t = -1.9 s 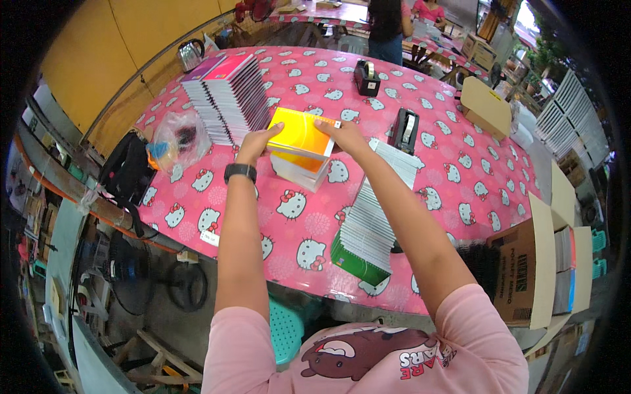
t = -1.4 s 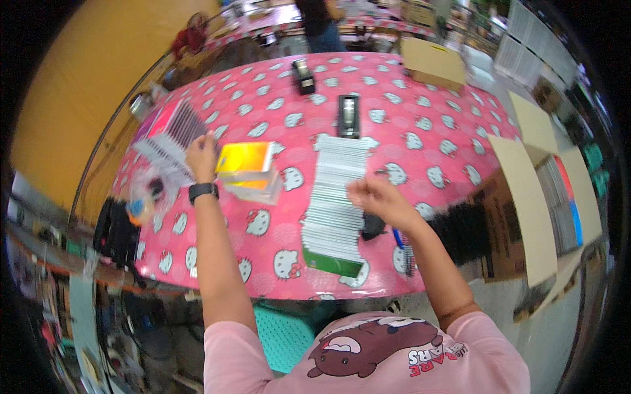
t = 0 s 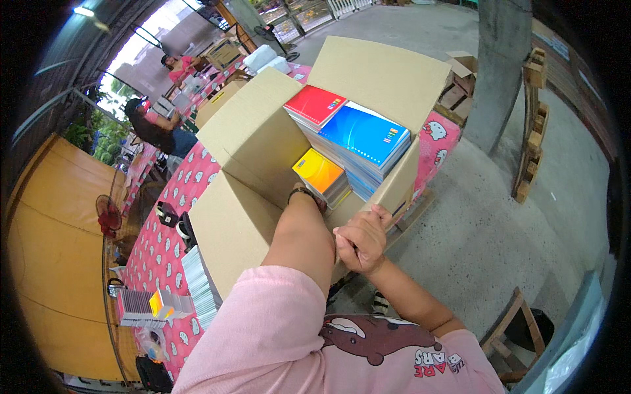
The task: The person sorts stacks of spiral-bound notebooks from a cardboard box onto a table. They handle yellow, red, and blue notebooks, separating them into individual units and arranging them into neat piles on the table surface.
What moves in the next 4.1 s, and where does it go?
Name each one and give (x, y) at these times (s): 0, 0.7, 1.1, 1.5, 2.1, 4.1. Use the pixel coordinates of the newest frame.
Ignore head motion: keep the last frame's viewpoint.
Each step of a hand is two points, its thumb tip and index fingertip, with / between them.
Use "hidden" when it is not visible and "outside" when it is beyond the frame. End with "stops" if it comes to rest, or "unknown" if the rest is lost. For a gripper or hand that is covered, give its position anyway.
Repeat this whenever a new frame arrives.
bundle of yellow notebooks: (320, 174) (321, 174) (321, 173) (324, 174) (323, 174) (292, 141)
left hand: (301, 164)/(314, 168) (298, 165)/(322, 167) (311, 166)/(324, 168) (314, 166)/(320, 171) (289, 175)/(313, 189) (275, 128)/(292, 121)
right hand: (339, 236)/(339, 234) (341, 239)/(340, 236) (344, 239)/(342, 234) (346, 240)/(344, 234) (346, 240)/(344, 236) (307, 134)/(324, 123)

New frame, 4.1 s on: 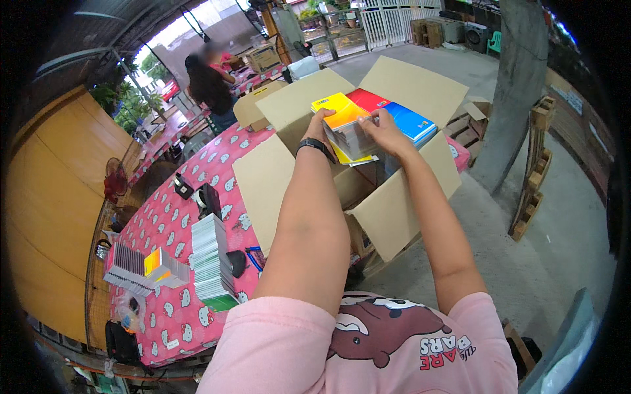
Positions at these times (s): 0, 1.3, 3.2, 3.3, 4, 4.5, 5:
bundle of yellow notebooks: (344, 124) (209, 260) (209, 259) (210, 258) (201, 274) (181, 310) (187, 316)
bundle of yellow notebooks: hidden hidden (176, 308) (176, 304) (186, 293) (164, 295) (164, 295)
left hand: (334, 109)/(344, 112) (182, 274)/(197, 255) (175, 312)/(177, 295) (174, 308)/(178, 292) (185, 298)/(175, 311) (165, 333)/(170, 317) (188, 330)/(172, 320)
right hand: (362, 117)/(372, 117) (202, 248)/(210, 245) (202, 254)/(201, 257) (203, 254)/(202, 257) (194, 270)/(193, 272) (178, 312)/(180, 299) (200, 317)/(187, 297)

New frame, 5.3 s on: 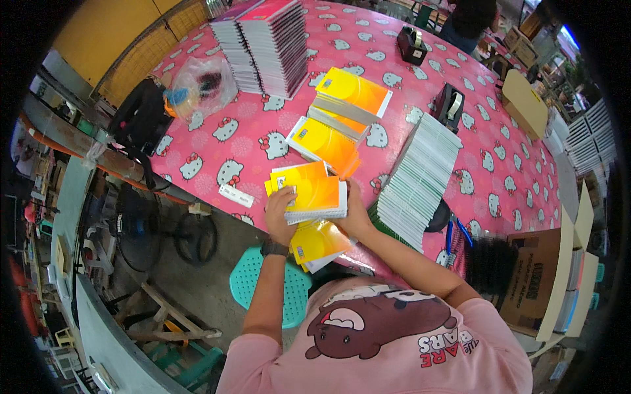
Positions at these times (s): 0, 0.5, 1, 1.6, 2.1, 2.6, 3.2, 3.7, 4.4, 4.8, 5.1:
bundle of yellow notebooks: (308, 191) (305, 189) (299, 177) (293, 178) (293, 178) (293, 178) (296, 184) (303, 183) stops
bundle of yellow notebooks: (320, 243) (317, 247) (314, 242) (315, 239) (318, 243) (313, 249) (329, 163) (336, 147) (320, 237) (346, 161) (328, 144)
left hand: (299, 204)/(293, 192) (284, 198)/(284, 187) (280, 184)/(270, 166) (272, 210)/(253, 200) (319, 259)/(301, 248) (301, 257)/(288, 240) (286, 197)/(267, 175) (290, 195)/(261, 165) (311, 132)/(293, 122) (320, 134)/(311, 119) (317, 141)/(315, 129)
right hand: (323, 216)/(343, 179) (330, 241)/(330, 212) (328, 236)/(325, 209) (333, 236)/(331, 204) (329, 243)/(329, 212) (336, 253)/(326, 236) (353, 181)/(358, 161) (359, 172)/(361, 149) (340, 243)/(333, 230) (358, 178)/(354, 152) (362, 146)/(366, 134)

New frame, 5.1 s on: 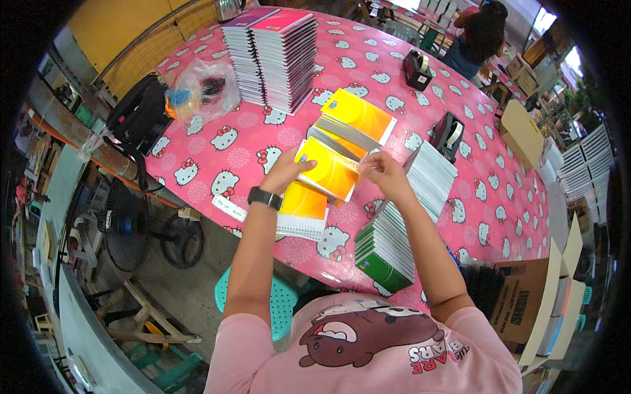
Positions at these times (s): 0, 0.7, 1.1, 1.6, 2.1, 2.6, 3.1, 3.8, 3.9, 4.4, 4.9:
bundle of yellow notebooks: (303, 211) (303, 211) (303, 211) (303, 212) (302, 218) (300, 232) (301, 238) (300, 218) (304, 218) (301, 211) (296, 211)
left hand: (316, 163)/(314, 150) (325, 139)/(312, 120) (286, 165)/(274, 155) (279, 217)/(268, 197) (275, 222)/(276, 220) (280, 231)/(282, 224) (280, 225)/(292, 229) (298, 227)/(285, 198) (297, 227)/(286, 203) (293, 221)/(285, 195) (286, 226)/(272, 190)
right hand: (360, 173)/(365, 160) (347, 160)/(338, 161) (348, 177)/(337, 181) (317, 218)/(316, 216) (317, 213)/(317, 214) (310, 228)/(322, 219) (310, 251)/(307, 226) (303, 227)/(299, 197) (312, 213)/(310, 190) (312, 222)/(310, 198) (324, 229)/(328, 198)

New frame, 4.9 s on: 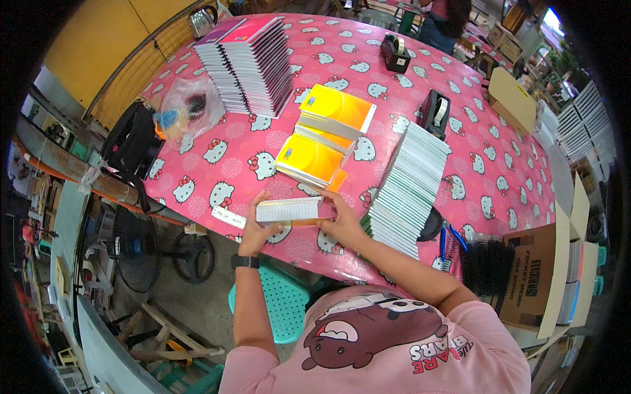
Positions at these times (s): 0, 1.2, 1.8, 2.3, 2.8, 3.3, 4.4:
bundle of yellow notebooks: (292, 211) (306, 151) (318, 153) stops
bundle of red notebooks: (579, 260) (579, 260) (579, 260) (573, 245) (570, 252) (570, 246) (554, 227)
left hand: (285, 226)/(267, 193) (282, 144)/(283, 144) (586, 231)/(588, 222) (581, 227)/(571, 219) (574, 238)/(565, 227) (577, 236)/(571, 234) (543, 202)/(547, 196)
right hand: (322, 224)/(321, 193) (421, 241)/(417, 227) (541, 388)/(548, 376) (557, 333)/(558, 331) (555, 334)/(557, 332) (564, 309)/(568, 305) (571, 230)/(563, 223)

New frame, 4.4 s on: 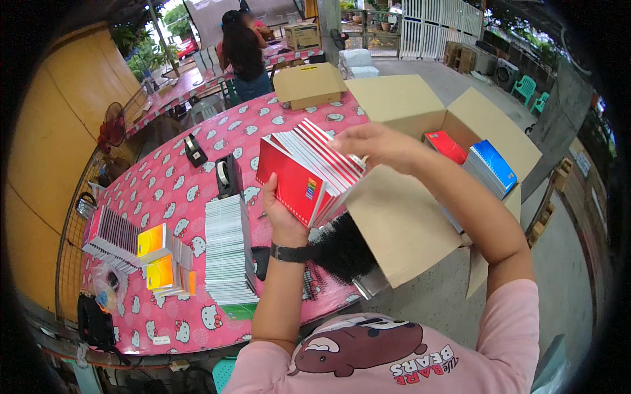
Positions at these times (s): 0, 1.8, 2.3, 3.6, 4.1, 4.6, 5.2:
bundle of red notebooks: (310, 174) (259, 270) (274, 315) (276, 195) (265, 199) stops
bundle of red notebooks: (446, 147) (446, 147) (446, 147) (446, 147) (446, 147) (446, 147) (424, 140)
left hand: (270, 176)/(289, 158) (246, 279)/(255, 244) (270, 315)/(269, 266) (215, 264)/(209, 245) (219, 214)/(222, 187) (432, 115)/(422, 130) (396, 125)/(400, 134)
right hand: (339, 148)/(337, 150) (279, 249)/(274, 245) (268, 280)/(271, 294) (285, 192)/(299, 191) (280, 259)/(281, 235) (515, 332)/(514, 310) (517, 300)/(510, 286)

